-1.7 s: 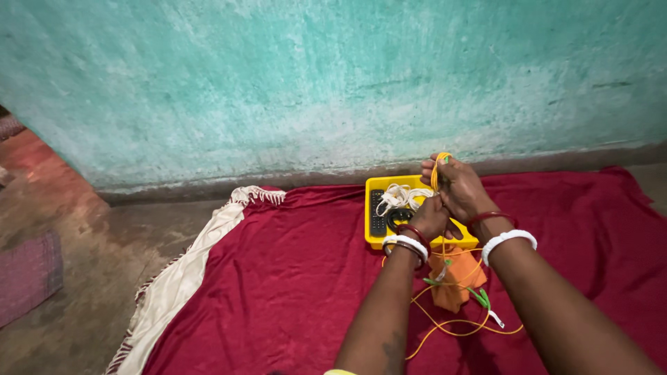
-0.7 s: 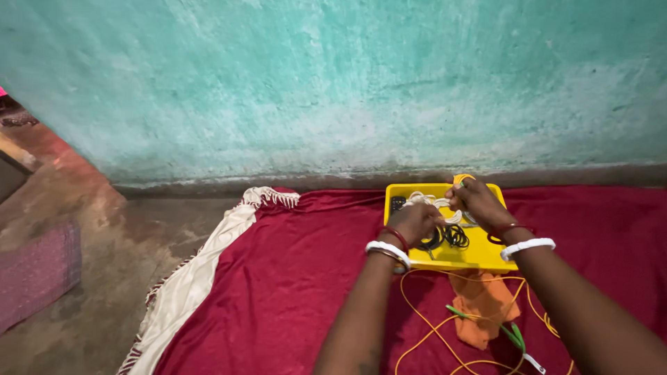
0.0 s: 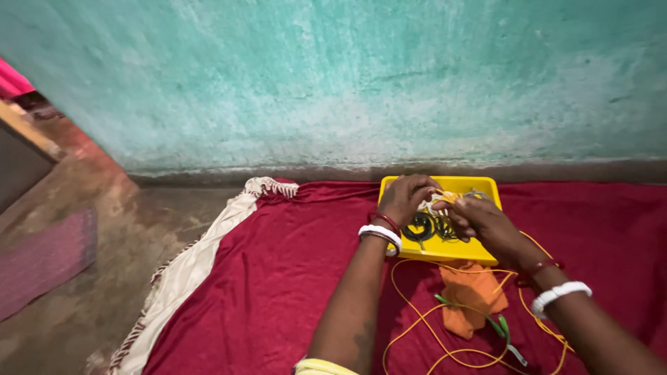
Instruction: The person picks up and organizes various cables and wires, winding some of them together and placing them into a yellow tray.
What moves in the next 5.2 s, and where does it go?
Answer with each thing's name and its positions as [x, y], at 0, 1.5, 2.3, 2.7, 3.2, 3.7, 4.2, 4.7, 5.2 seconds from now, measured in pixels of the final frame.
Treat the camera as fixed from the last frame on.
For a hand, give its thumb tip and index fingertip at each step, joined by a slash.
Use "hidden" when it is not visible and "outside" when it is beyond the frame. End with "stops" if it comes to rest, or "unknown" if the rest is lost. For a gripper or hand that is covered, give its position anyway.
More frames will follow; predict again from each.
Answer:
yellow cable with green connectors: [448, 199] [476, 216] [472, 231] [467, 224] [469, 238] [482, 244] [484, 242] [476, 254] [474, 253]
left hand: [431, 190]/[434, 188] [468, 214]/[465, 228] [463, 223]/[461, 226] [461, 220]/[454, 220] [461, 229]/[460, 224] [475, 240]/[477, 244] [480, 243]/[471, 237] [473, 254]/[467, 238] [469, 247]/[463, 237]
right hand: [460, 202]/[441, 216] [504, 197]/[486, 214] [480, 221]/[477, 221] [475, 219]/[479, 212] [479, 243]/[486, 251] [492, 243]/[492, 240] [494, 251]/[491, 245] [488, 252]/[489, 244] [484, 252]/[489, 241]

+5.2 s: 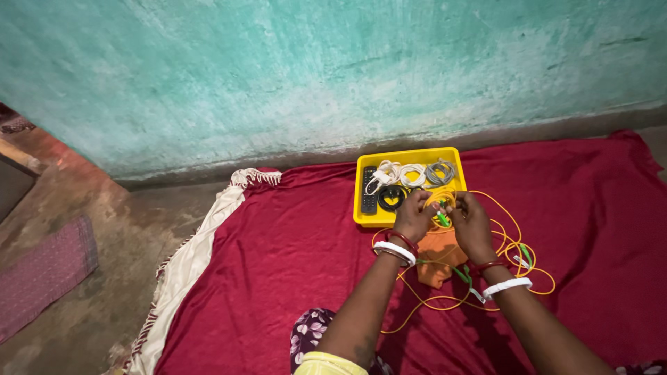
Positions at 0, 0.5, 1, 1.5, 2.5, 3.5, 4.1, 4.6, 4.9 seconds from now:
yellow cable with green connectors: [441, 208] [439, 207] [426, 211] [428, 209] [420, 202] [431, 214] [430, 217] [431, 219] [430, 223]
left hand: [437, 204]/[432, 196] [432, 199]/[433, 198] [421, 199]/[419, 203] [431, 205]/[425, 209] [413, 200]/[418, 207] [420, 210]/[420, 213] stops
right hand: [448, 206]/[452, 197] [447, 208]/[450, 199] [440, 215]/[445, 210] [433, 224]/[433, 226] [429, 238]/[432, 237] [441, 220]/[441, 217] [444, 218]/[443, 213] [445, 220]/[442, 216] [445, 223]/[442, 220]

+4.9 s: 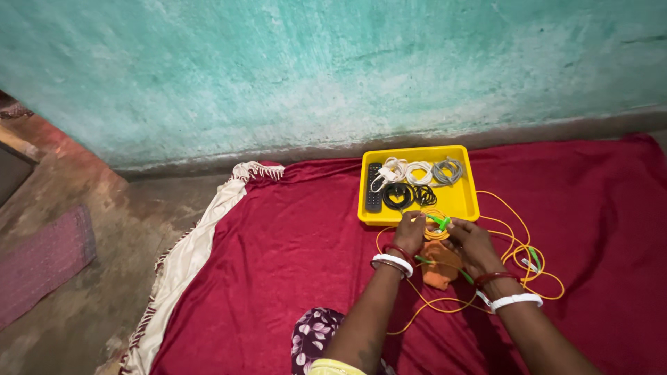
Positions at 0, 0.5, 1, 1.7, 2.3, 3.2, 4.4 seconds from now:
yellow cable with green connectors: [435, 225] [444, 212] [454, 194] [460, 194] [459, 192] [454, 201] [454, 201]
yellow cable with green connectors and white tag: [523, 256] [523, 256] [523, 256] [523, 256] [523, 256] [523, 256] [479, 221]
left hand: [423, 215]/[422, 215] [428, 202]/[430, 205] [438, 185]/[440, 186] [454, 192]/[448, 186] [452, 193]/[443, 181] [470, 245]/[468, 242] [470, 215]/[459, 209]
right hand: [451, 226]/[448, 222] [459, 214]/[459, 208] [465, 200]/[468, 193] [460, 200]/[471, 192] [464, 199]/[473, 196] [488, 248]/[484, 253] [505, 207]/[502, 205]

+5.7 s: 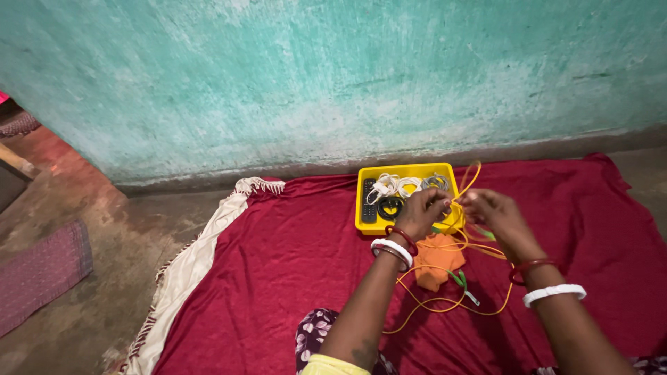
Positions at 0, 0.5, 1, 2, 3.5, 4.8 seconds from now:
yellow cable with green connectors and white tag: [462, 203] [450, 205] [450, 200] [453, 201] [456, 196] [457, 168]
left hand: [447, 202]/[450, 201] [427, 200]/[424, 195] [421, 192]/[417, 192] [436, 192]/[420, 184] [438, 183]/[441, 188] [431, 162]/[431, 163]
right hand: [474, 197]/[465, 201] [486, 195]/[485, 195] [482, 198]/[482, 196] [472, 197]/[467, 191] [475, 190]/[460, 198] [480, 176]/[470, 164]

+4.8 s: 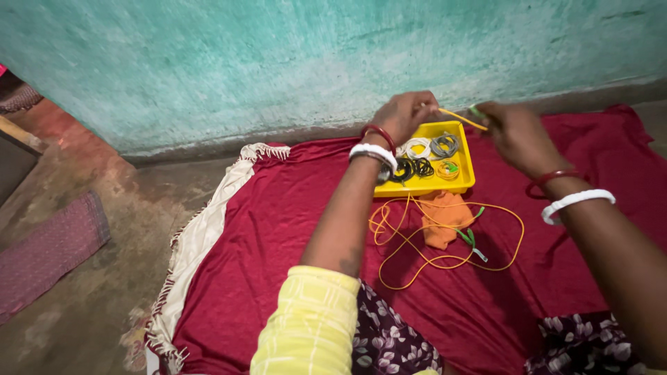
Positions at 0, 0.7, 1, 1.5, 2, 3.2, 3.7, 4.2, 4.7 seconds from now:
yellow cable with green connectors and white tag: [462, 118] [454, 108] [463, 98] [462, 108] [455, 110] [483, 92] [458, 129] [449, 134] [454, 132]
left hand: [434, 109]/[434, 111] [424, 101]/[425, 107] [438, 117]/[441, 123] [423, 113]/[426, 120] [418, 109]/[422, 114] [462, 128]/[459, 128] [444, 124]/[439, 124] [436, 127]/[433, 126] [440, 120]/[447, 125]
right hand: [485, 120]/[475, 108] [474, 115]/[460, 123] [475, 96]/[454, 89] [479, 111]/[458, 108] [473, 118]/[458, 119] [484, 104]/[478, 77] [469, 136]/[456, 124] [462, 140]/[451, 148] [470, 131]/[456, 139]

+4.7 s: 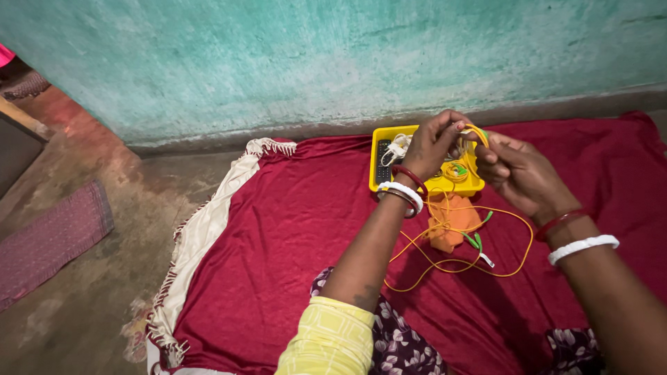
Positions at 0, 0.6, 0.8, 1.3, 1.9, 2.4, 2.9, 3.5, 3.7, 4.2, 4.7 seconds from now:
yellow cable with green connectors and white tag: [476, 136] [481, 126] [486, 121] [505, 100] [485, 128] [470, 141] [482, 130] [500, 108] [503, 106] [509, 108] [482, 128]
left hand: [462, 123]/[469, 128] [462, 131]/[475, 117] [464, 134]/[474, 119] [480, 152]/[485, 150] [466, 135]/[460, 130] [446, 119]/[447, 119] [456, 116]/[460, 114] [471, 145]/[477, 134] [474, 148]/[476, 140] [482, 155]/[478, 153] [484, 159]/[477, 153]
right hand: [495, 136]/[479, 144] [497, 127]/[478, 119] [500, 121]/[481, 107] [502, 107]/[503, 78] [491, 141]/[481, 124] [486, 150]/[474, 154] [498, 129]/[473, 128] [509, 104]/[493, 91] [508, 104]/[497, 89] [507, 117]/[499, 97] [487, 137]/[485, 122]

